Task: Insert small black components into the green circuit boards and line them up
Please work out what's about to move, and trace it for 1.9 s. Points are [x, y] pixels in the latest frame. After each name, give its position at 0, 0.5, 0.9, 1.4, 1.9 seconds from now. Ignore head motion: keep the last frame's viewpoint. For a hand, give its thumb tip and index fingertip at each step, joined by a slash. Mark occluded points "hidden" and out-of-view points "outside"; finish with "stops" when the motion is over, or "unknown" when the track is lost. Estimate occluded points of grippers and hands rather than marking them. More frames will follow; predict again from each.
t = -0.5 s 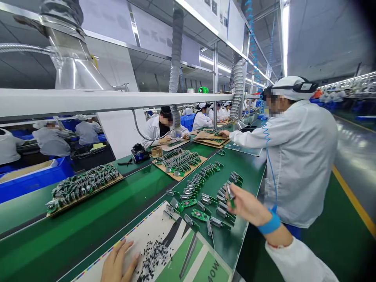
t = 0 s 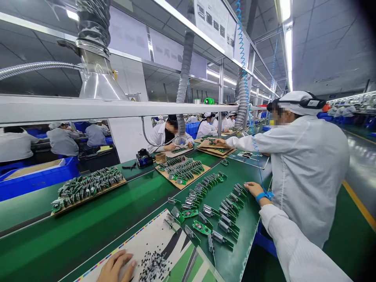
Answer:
right hand: [242, 178]/[243, 177] [237, 185]/[238, 182] [235, 187]/[235, 183] [234, 191]/[233, 186] [236, 199]/[234, 192]

